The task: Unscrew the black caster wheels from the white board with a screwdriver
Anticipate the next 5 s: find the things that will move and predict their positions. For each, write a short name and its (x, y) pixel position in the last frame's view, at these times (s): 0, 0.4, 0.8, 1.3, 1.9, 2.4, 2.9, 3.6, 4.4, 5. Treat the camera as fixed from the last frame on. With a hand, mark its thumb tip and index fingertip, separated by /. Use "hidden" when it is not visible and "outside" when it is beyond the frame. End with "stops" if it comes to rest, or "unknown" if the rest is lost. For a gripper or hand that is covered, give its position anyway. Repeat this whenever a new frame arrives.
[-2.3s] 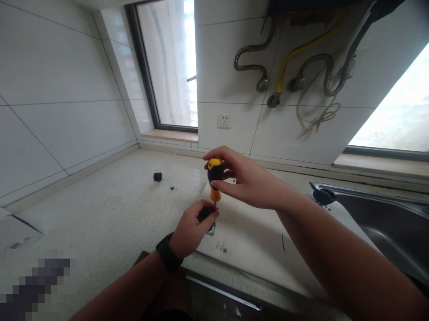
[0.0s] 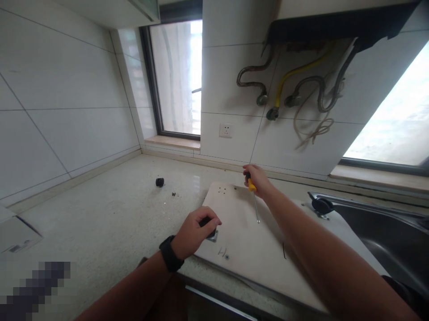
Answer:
yellow and black screwdriver: (252, 189) (250, 193) (248, 195) (245, 199) (244, 199) (244, 200) (244, 198) (237, 199) (233, 202) (225, 203)
left hand: (219, 219)/(219, 227) (214, 210)/(215, 218) (183, 192)/(182, 200) (170, 197)/(169, 198) (171, 195)/(171, 196) (177, 194)/(178, 195) (216, 232)/(226, 225) (214, 225)/(221, 225) stops

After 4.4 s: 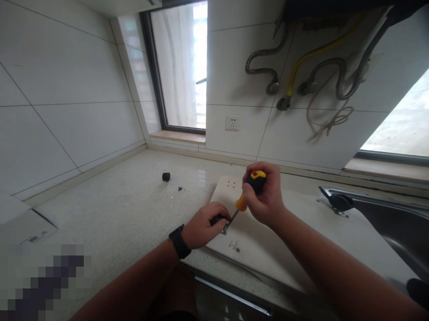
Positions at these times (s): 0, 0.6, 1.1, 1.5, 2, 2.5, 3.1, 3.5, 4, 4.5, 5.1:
yellow and black screwdriver: (245, 197) (239, 199) (233, 200) (229, 200) (228, 200) (246, 198) (240, 197) (242, 197) (239, 192) stops
left hand: (225, 221)/(231, 222) (225, 221)/(231, 223) (222, 220)/(230, 222) (219, 214)/(230, 219) (220, 212)/(228, 215) (220, 210)/(231, 213) (227, 218)/(231, 215) (220, 208)/(229, 212) (233, 222)/(239, 222) (236, 224)/(234, 223) (235, 224)/(233, 222)
right hand: (242, 188)/(251, 171) (232, 195)/(235, 176) (230, 202)/(224, 178) (220, 200)/(218, 180) (215, 208)/(224, 184) (233, 209)/(243, 182) (229, 204)/(234, 185) (233, 206)/(218, 176) (237, 196)/(215, 168) (244, 198)/(233, 174) (237, 193)/(228, 169)

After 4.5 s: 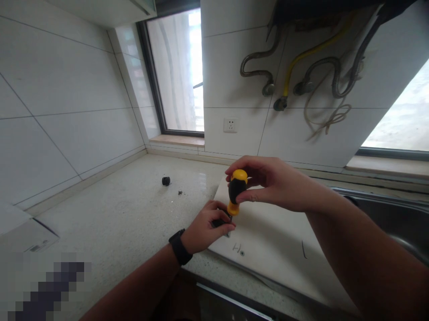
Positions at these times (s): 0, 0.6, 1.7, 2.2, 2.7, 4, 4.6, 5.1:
right hand: (237, 202)/(228, 178) (231, 198)/(222, 173) (229, 191)/(228, 183) (246, 213)/(223, 189) (229, 202)/(223, 173) (227, 192)/(220, 175) (235, 200)/(219, 177) (231, 197)/(227, 175)

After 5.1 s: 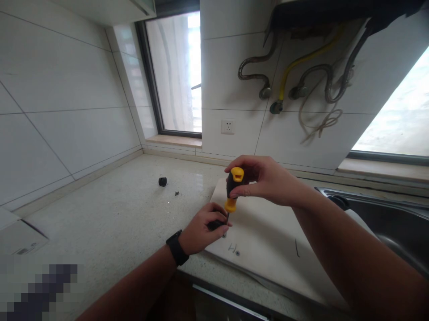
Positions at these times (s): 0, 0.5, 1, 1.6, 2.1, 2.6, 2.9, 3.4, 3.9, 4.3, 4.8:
right hand: (229, 197)/(225, 175) (230, 205)/(224, 183) (238, 204)/(215, 175) (228, 195)/(225, 173) (225, 196)/(229, 176) (227, 203)/(227, 187) (231, 201)/(222, 176) (225, 198)/(220, 176) (222, 196)/(225, 180) (225, 193)/(223, 175) (235, 203)/(221, 176)

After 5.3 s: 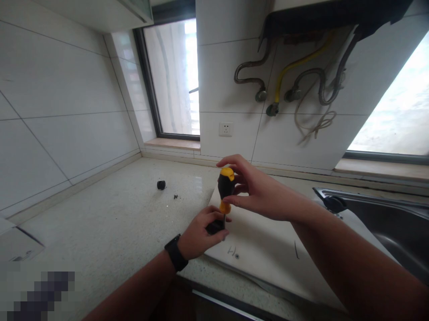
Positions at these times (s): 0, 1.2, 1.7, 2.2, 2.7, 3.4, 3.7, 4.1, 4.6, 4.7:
yellow and black screwdriver: (226, 193) (229, 193) (229, 193) (229, 193) (230, 193) (234, 191) (237, 187) (246, 180) (244, 174) (244, 175)
left hand: (227, 232)/(230, 223) (229, 232)/(229, 231) (226, 230)/(230, 229) (227, 230)/(231, 226) (226, 230)/(230, 228) (224, 228)/(231, 219) (224, 226)/(231, 218) (220, 221)/(231, 218) (216, 216)/(226, 215) (214, 213)/(224, 212)
right hand: (225, 200)/(215, 167) (225, 197)/(219, 175) (225, 197)/(219, 174) (225, 198)/(219, 175) (225, 199)/(220, 174) (228, 194)/(224, 171) (231, 189)/(228, 165) (239, 172)/(243, 152) (238, 165)/(243, 146) (238, 165)/(243, 146)

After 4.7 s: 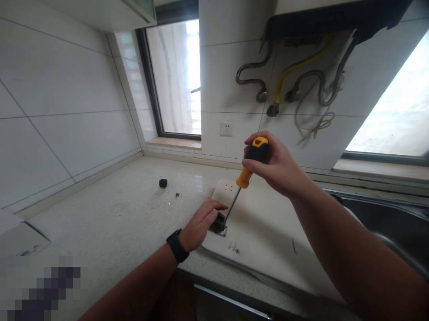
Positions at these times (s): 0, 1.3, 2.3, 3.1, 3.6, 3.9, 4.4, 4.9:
yellow and black screwdriver: (247, 172) (275, 188) (318, 248) (304, 245) (302, 248) (300, 249) (293, 243) (288, 221)
small dark screw: (225, 223) (217, 212) (174, 194) (175, 196) (174, 197) (176, 197) hidden hidden
left hand: (217, 209)/(227, 209) (215, 213)/(215, 215) (173, 197)/(175, 193) (174, 198)/(175, 198) (173, 198)/(174, 198) (174, 199)/(176, 197) (188, 193)/(191, 193) (223, 225)/(224, 204)
right hand: (241, 163)/(246, 146) (277, 174)/(291, 161) (321, 231)/(331, 220) (305, 230)/(314, 222) (302, 231)/(312, 223) (300, 231)/(308, 223) (292, 228)/(299, 217) (285, 204)/(291, 199)

